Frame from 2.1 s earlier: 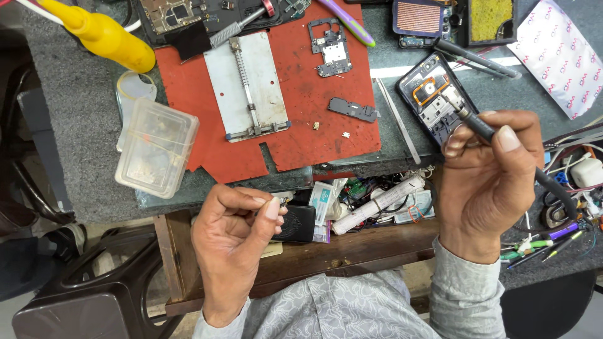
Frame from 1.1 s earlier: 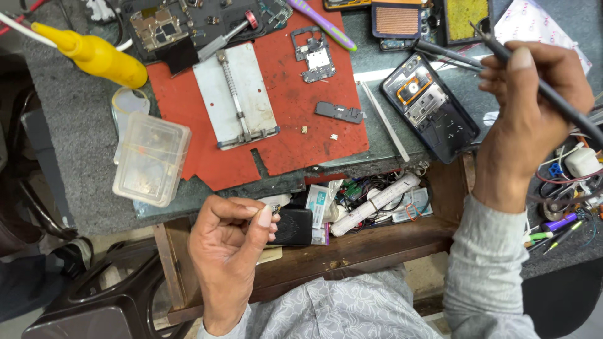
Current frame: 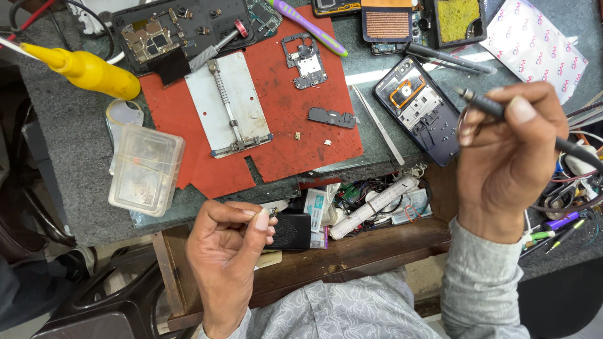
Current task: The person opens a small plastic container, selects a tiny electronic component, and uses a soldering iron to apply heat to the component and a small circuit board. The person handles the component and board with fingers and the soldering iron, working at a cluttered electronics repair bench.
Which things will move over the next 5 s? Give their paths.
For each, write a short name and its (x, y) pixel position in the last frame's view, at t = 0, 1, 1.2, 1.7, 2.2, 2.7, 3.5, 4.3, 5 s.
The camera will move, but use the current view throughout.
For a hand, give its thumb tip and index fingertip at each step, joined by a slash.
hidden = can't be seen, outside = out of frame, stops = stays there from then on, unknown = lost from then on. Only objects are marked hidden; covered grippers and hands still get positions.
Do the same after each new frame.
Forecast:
black soldering iron: (523, 125) (445, 172) (384, 189) (365, 196) (363, 189) (357, 185) (355, 231) (342, 249) (338, 253)
small circuit board: (270, 212) (267, 207) (265, 208) (265, 207) (266, 207) (263, 207) (269, 197) stops
left hand: (262, 219)/(249, 218) (259, 214)/(243, 214) (258, 213)/(245, 214) (257, 213)/(242, 215) (259, 213)/(244, 215) (256, 213)/(242, 216) (263, 203)/(247, 205) (268, 205)/(252, 205) (267, 206)/(251, 206)
right hand: (519, 111)/(499, 119) (437, 162)/(422, 161) (352, 171)/(348, 160) (338, 177)/(340, 164) (335, 171)/(336, 155) (333, 170)/(331, 155) (335, 221)/(335, 204) (314, 233)/(318, 218) (312, 232)/(313, 223)

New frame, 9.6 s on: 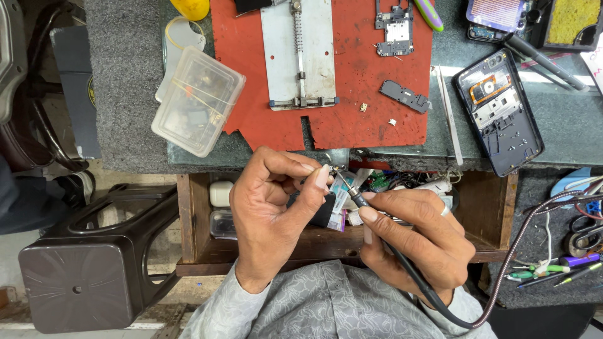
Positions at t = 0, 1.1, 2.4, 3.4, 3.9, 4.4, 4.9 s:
black soldering iron: (389, 243) (394, 244) (431, 185) (439, 188) (444, 189) (447, 170) (444, 167)
small circuit board: (332, 169) (334, 172) (326, 144) (337, 137) (340, 133) stops
left hand: (322, 177)/(305, 173) (322, 181)/(305, 175) (342, 134)/(324, 136) (336, 156)/(329, 129) (331, 143)/(330, 123) (339, 138)/(333, 128) (338, 135)/(334, 125)
right hand: (363, 216)/(372, 207) (365, 221)/(373, 208) (403, 159)/(408, 143) (407, 164)/(415, 139) (404, 157)/(410, 152) (397, 144)/(402, 138) (396, 143)/(401, 136)

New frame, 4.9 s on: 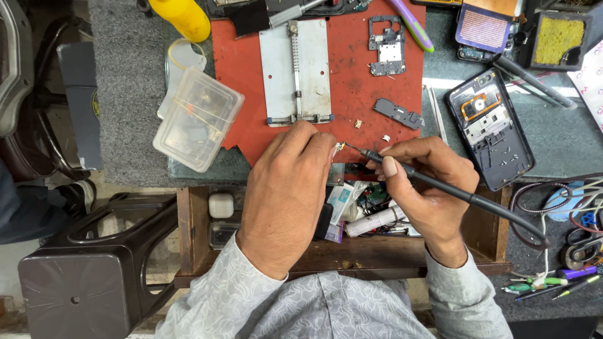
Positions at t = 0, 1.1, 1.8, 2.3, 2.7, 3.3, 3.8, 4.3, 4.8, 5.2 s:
left hand: (331, 152)/(328, 142) (333, 153)/(334, 141) (334, 153)/(337, 139) (327, 160)/(332, 144) stops
right hand: (389, 159)/(394, 152) (384, 160)/(387, 150) (380, 162)/(386, 151) (380, 164)/(388, 155) (379, 166)/(387, 156) (380, 167)/(386, 156) (380, 167)/(388, 157) (381, 168)/(390, 157) (384, 166)/(393, 157) (384, 163)/(394, 155)

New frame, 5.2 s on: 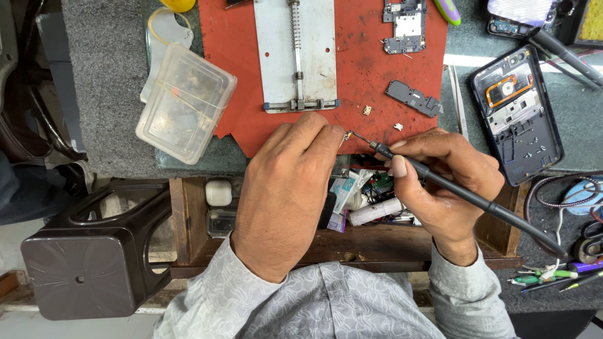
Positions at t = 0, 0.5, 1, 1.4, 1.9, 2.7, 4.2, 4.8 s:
black soldering iron: (449, 186) (450, 183) (457, 181) (457, 180) (459, 180) (490, 179) (424, 203) (418, 205)
small circuit board: (345, 137) (343, 136) (339, 145) (329, 148) (322, 150) hidden (363, 126) (364, 128)
left hand: (327, 154)/(334, 131) (329, 153)/(333, 128) (330, 151)/(329, 129) (317, 157)/(319, 129) (316, 165)/(312, 137) (355, 140)/(381, 105) (338, 164)/(347, 139) (341, 165)/(347, 142)
right hand: (396, 154)/(408, 145) (399, 152)/(407, 145) (410, 151)/(417, 141) (416, 149)/(421, 143) (418, 148)/(420, 141) (475, 152)/(478, 139) (387, 176)/(401, 161) (384, 176)/(390, 164)

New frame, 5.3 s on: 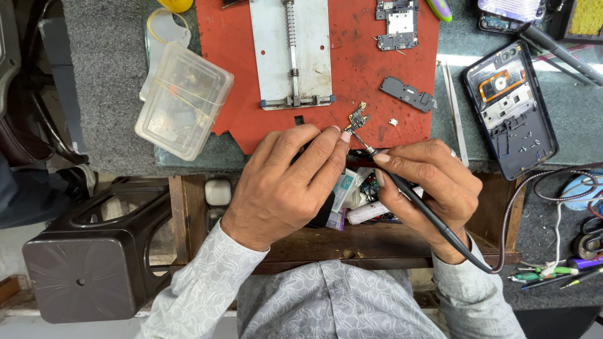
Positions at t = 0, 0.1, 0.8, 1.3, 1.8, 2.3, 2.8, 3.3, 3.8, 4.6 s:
black soldering iron: (414, 197) (413, 197) (414, 195) (414, 195) (416, 195) (418, 194) (428, 192) (429, 191) (430, 190) (431, 213)
small circuit board: (355, 121) (355, 121) (355, 120) (356, 120) (356, 121) (355, 122) (353, 122) (358, 126) (361, 127) (363, 175)
right hand: (378, 168)/(384, 155) (377, 168)/(383, 155) (378, 167)/(384, 154) (378, 167)/(386, 155) (380, 167)/(388, 154) (383, 166)/(393, 156) (398, 164)/(411, 155) (401, 163)/(413, 153) (401, 164)/(412, 152) (377, 179)/(391, 169)

